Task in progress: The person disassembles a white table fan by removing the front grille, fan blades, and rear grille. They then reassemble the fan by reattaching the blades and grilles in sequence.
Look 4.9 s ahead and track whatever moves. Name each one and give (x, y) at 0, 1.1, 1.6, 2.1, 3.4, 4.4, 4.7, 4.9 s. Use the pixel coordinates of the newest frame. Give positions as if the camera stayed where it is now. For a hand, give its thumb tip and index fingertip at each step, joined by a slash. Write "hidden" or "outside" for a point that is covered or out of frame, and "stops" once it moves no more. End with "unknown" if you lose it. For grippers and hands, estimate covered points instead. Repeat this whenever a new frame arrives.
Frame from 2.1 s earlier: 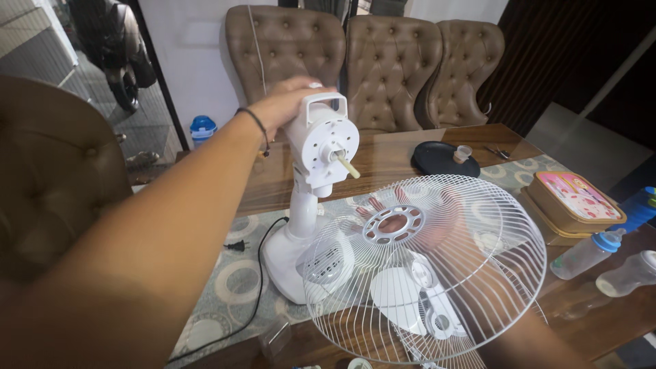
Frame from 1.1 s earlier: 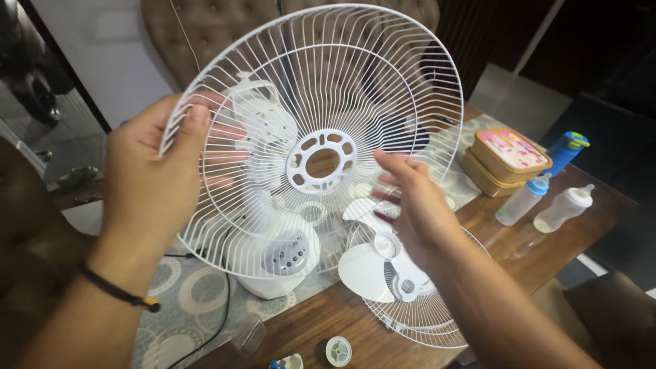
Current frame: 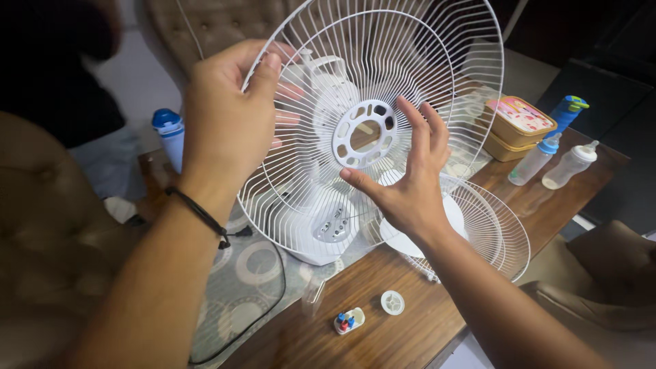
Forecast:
white wire rear fan grille: (366, 131) (345, 120) (358, 123) (353, 126) (346, 134) (340, 115) stops
white table fan body: (318, 184) (323, 181) (319, 180) (321, 187) (308, 193) stops
left hand: (274, 53)/(291, 56) (263, 50)/(279, 52) (270, 58)/(285, 56) (262, 64)/(278, 64) (260, 61)/(279, 61) (247, 44)/(264, 45) stops
right hand: (343, 177)/(402, 103) (318, 199)/(333, 164) (308, 197)/(321, 167) (312, 199)/(324, 172) (410, 205)/(453, 181) (316, 161)/(374, 104) (321, 160)/(377, 102) (322, 159)/(376, 99)

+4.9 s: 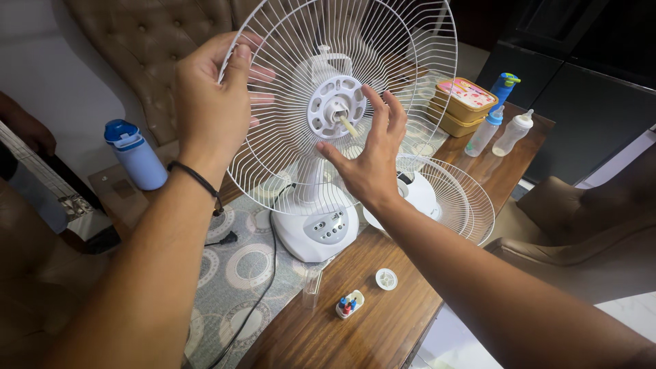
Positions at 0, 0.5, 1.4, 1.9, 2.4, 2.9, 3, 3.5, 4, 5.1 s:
white wire rear fan grille: (338, 105) (339, 105) (341, 105) (346, 99) (348, 101) (345, 98) (347, 99) (345, 99) (348, 97) (355, 89)
white plastic grille lock ring: (427, 217) (427, 217) (427, 217) (427, 217) (427, 217) (427, 217) (427, 217) (427, 217) (426, 224) (358, 120)
left hand: (245, 42)/(261, 43) (253, 45)/(267, 45) (250, 51)/(242, 33) (336, 136)/(356, 86) (336, 145)/(340, 77) (324, 136)/(339, 71) (317, 136)/(340, 71) (335, 140)/(341, 72) (337, 142)/(343, 77) (329, 130)/(348, 73)
right hand: (318, 150)/(366, 88) (318, 150)/(366, 89) (318, 148)/(362, 87) (328, 137)/(369, 84) (331, 148)/(372, 86) (325, 152)/(368, 84) (323, 156)/(368, 85) (350, 182)/(378, 139) (417, 217)/(438, 199) (340, 133)/(378, 86)

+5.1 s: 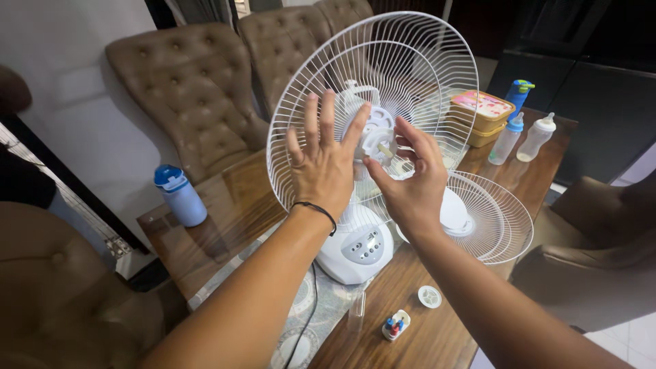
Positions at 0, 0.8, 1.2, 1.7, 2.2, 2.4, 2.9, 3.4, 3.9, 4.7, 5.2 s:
left hand: (352, 156)/(368, 105) (344, 146)/(366, 105) (344, 145)/(366, 105) (343, 146)/(366, 106) (339, 144)/(366, 106) (345, 145)/(369, 105) (343, 146)/(369, 103) (340, 144)/(369, 105) (346, 146)/(370, 105) (350, 157)/(374, 105) (339, 154)/(367, 106)
right hand: (366, 160)/(398, 115) (360, 154)/(376, 121) (357, 151)/(376, 121) (356, 151)/(380, 128) (357, 143)/(391, 152) (354, 149)/(391, 137) (358, 153)/(386, 128) (362, 143)/(389, 140) (365, 158)/(391, 180) (363, 171)/(389, 190) (363, 171)/(390, 126)

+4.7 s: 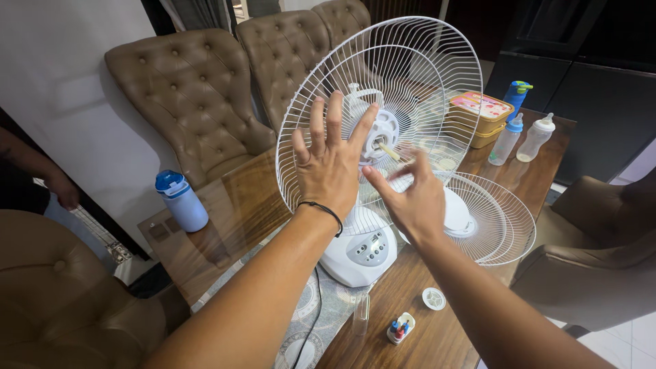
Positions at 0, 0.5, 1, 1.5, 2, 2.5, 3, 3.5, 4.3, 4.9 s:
left hand: (353, 159)/(376, 107) (343, 156)/(370, 108) (347, 158)/(363, 112) (344, 162)/(358, 111) (351, 67)/(321, 39) (329, 75)/(334, 65) (325, 75)/(335, 66) stops
right hand: (367, 172)/(392, 190) (367, 172)/(393, 127) (361, 159)/(390, 131) (359, 167)/(390, 123) (361, 161)/(403, 150) (369, 139)/(367, 172) (363, 142)/(389, 172) (366, 139)/(399, 162) (391, 125)/(386, 170) (360, 150)/(410, 170)

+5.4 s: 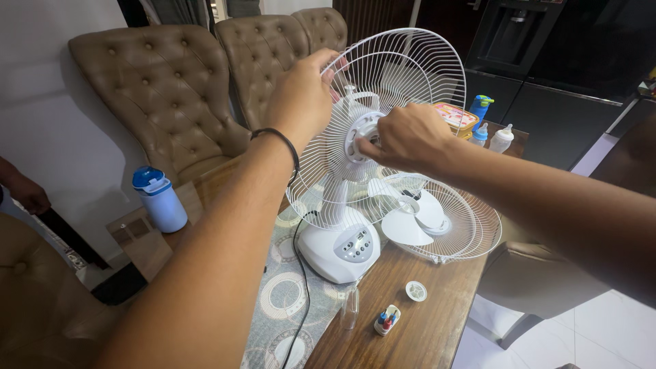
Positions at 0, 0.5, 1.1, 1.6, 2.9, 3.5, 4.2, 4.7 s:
white three-blade fan propeller: (409, 206) (409, 206) (409, 206) (409, 206) (427, 200) (490, 197) (487, 280) (481, 251)
left hand: (333, 71)/(340, 61) (331, 69)/(340, 59) (331, 68)/(342, 59) (340, 75)/(337, 56) (349, 115)/(352, 45) (344, 123)/(331, 63) (453, 290)/(455, 263) (441, 243)/(443, 211)
right hand: (356, 141)/(408, 152) (364, 133)/(401, 149) (375, 124)/(387, 150) (418, 150)/(398, 180) (397, 237)/(409, 205) (467, 217)/(489, 205) (465, 287)/(490, 244) (465, 251)/(489, 206)

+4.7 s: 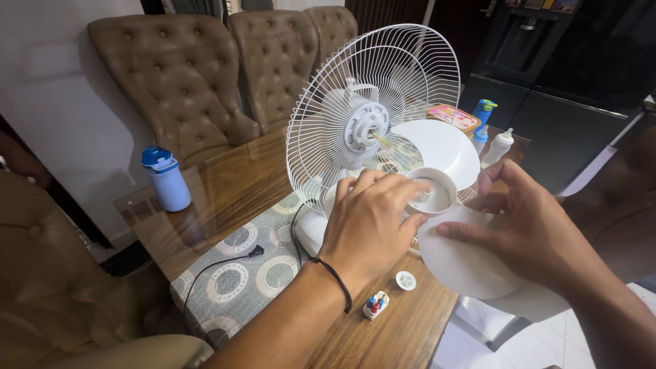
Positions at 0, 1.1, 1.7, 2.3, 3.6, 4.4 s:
white three-blade fan propeller: (432, 193) (413, 189) (418, 187) (410, 147) (374, 139) (374, 146)
left hand: (423, 219)/(427, 190) (410, 200)/(404, 191) (417, 210)/(420, 187) (376, 133)/(380, 141) (381, 143)/(385, 147) (377, 150)/(387, 153)
right hand: (447, 231)/(472, 191) (446, 212)/(450, 191) (408, 209)/(440, 170) (385, 169)/(435, 130) (367, 165)/(401, 130) (365, 174)/(388, 136)

